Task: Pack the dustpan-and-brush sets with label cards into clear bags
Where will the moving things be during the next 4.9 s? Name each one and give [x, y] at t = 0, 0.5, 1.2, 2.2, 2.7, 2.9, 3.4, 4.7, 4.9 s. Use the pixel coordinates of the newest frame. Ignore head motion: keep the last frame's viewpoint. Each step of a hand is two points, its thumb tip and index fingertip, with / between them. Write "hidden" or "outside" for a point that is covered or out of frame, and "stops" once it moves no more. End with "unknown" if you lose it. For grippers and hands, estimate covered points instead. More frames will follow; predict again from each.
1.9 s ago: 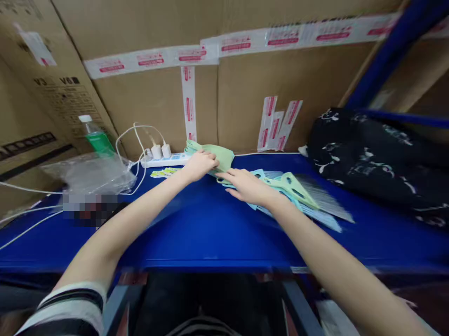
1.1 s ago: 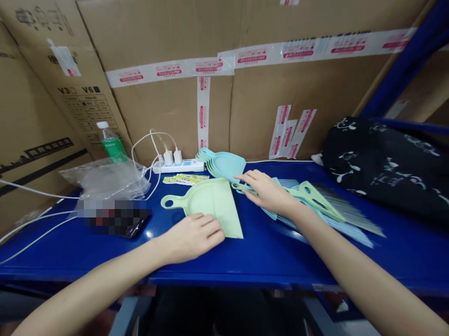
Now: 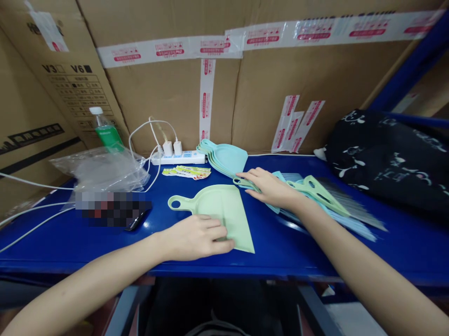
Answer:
green brush with grey bristles: [328, 197] [328, 197] [328, 197] [328, 197] [328, 197] [328, 197] [328, 197] [333, 199] [307, 191]
left hand: [226, 241]/[231, 242] [227, 247]/[216, 242] [228, 248]/[220, 235] [228, 252]/[215, 240] [231, 249]/[217, 240] [229, 243]/[219, 240] [222, 236]/[219, 239] [227, 240]/[222, 235] [227, 240]/[223, 234]
right hand: [246, 189]/[232, 178] [247, 186]/[236, 176] [244, 181]/[242, 168] [245, 189]/[238, 179] [248, 185]/[242, 173] [247, 186]/[242, 174] [246, 187]/[242, 175] [281, 179]/[287, 180] [267, 176]/[267, 175]

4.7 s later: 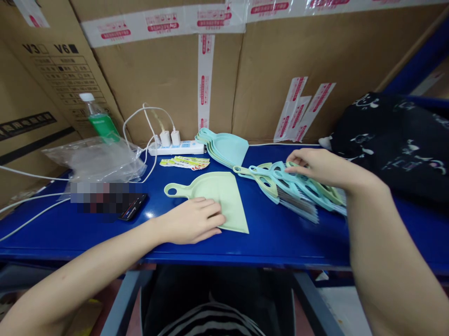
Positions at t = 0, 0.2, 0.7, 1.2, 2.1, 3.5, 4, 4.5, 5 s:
light green dustpan: [217, 196] [217, 196] [217, 196] [216, 197] [209, 196] [217, 207] stops
green brush with grey bristles: [334, 189] [308, 181] [264, 173] [257, 181] [246, 186] [219, 204] stops
left hand: [223, 230]/[218, 225] [222, 230]/[219, 224] [222, 229]/[220, 223] [221, 228]/[219, 223] [213, 236]/[219, 230] [219, 227]/[216, 225] [221, 224]/[225, 223] [217, 226]/[224, 227] [219, 225]/[227, 227]
right hand: [281, 169]/[287, 170] [267, 166]/[267, 165] [228, 192]/[226, 189] [219, 203]/[220, 198] [210, 202]/[210, 200] [192, 188]/[192, 191] [185, 189]/[194, 192] stops

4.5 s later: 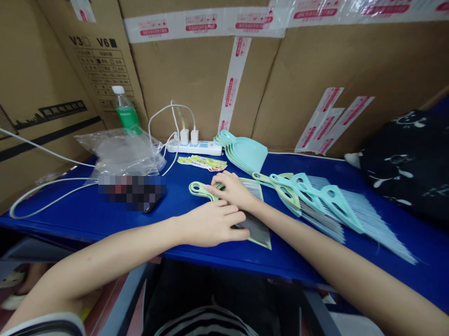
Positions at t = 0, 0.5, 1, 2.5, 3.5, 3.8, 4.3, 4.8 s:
light green dustpan: [237, 210] [238, 210] [238, 213] [246, 214] stops
green brush with grey bristles: [236, 209] [236, 209] [235, 212] [244, 216] stops
left hand: [235, 229]/[242, 231] [239, 229]/[246, 232] [203, 180]/[199, 188] [218, 186]/[214, 193] [216, 188]/[212, 194] [214, 187]/[211, 194] stops
right hand: [202, 188]/[212, 192] [203, 186]/[213, 193] [204, 187]/[215, 192] [209, 190]/[221, 199] [207, 192]/[214, 199] [207, 192]/[218, 199] [205, 193]/[221, 198] [205, 192]/[222, 198]

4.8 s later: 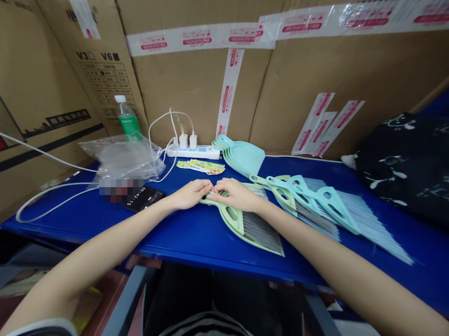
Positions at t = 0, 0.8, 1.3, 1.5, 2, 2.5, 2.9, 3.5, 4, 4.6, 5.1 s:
light green dustpan: [245, 217] [244, 218] [244, 218] [245, 218] [244, 219] [243, 219] [242, 218] [238, 215] [237, 214] [235, 215] [233, 213]
green brush with grey bristles: [242, 218] [241, 218] [242, 218] [243, 218] [241, 219] [240, 219] [240, 218] [234, 211] [234, 210] [230, 211] [228, 210]
colourful label card: hidden hidden hidden hidden hidden hidden hidden [213, 170] [214, 170] [223, 177] [246, 193]
left hand: [212, 187]/[209, 198] [211, 187]/[209, 197] [211, 187]/[209, 197] [211, 187]/[209, 197] [211, 187]/[208, 197] [211, 187]/[209, 198] [207, 188]/[208, 197] [200, 192]/[203, 200] [217, 203]/[208, 204] stops
right hand: [203, 195]/[220, 201] [211, 198]/[222, 202] [212, 199]/[221, 202] [213, 200]/[219, 203] [212, 200]/[218, 203] [211, 199]/[219, 204] [211, 199]/[214, 202] [230, 177]/[218, 180] [227, 174]/[223, 178] [235, 179]/[240, 186] [243, 204]/[254, 202]

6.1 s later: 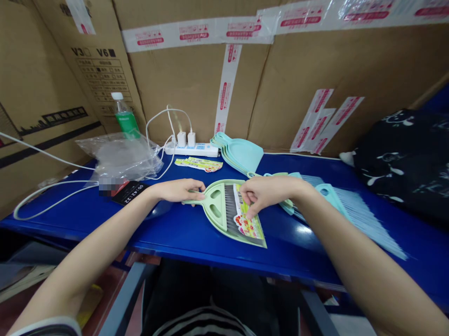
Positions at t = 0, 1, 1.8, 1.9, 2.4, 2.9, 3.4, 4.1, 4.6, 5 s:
right hand: [244, 223]/[252, 205] [242, 222]/[247, 205] [242, 212]/[250, 202] [242, 212]/[249, 204] unknown

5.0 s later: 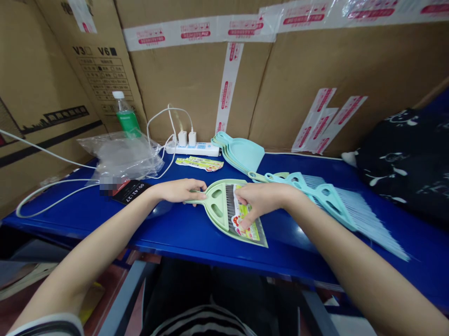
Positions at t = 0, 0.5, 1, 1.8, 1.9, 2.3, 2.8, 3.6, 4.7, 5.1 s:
right hand: [236, 238]/[247, 207] [237, 236]/[246, 206] [237, 236]/[247, 204] [241, 223]/[247, 204] [240, 222]/[248, 205] [238, 217]/[249, 205] [238, 213]/[249, 206] [238, 203]/[249, 197] [236, 199]/[247, 197] [235, 200]/[247, 196]

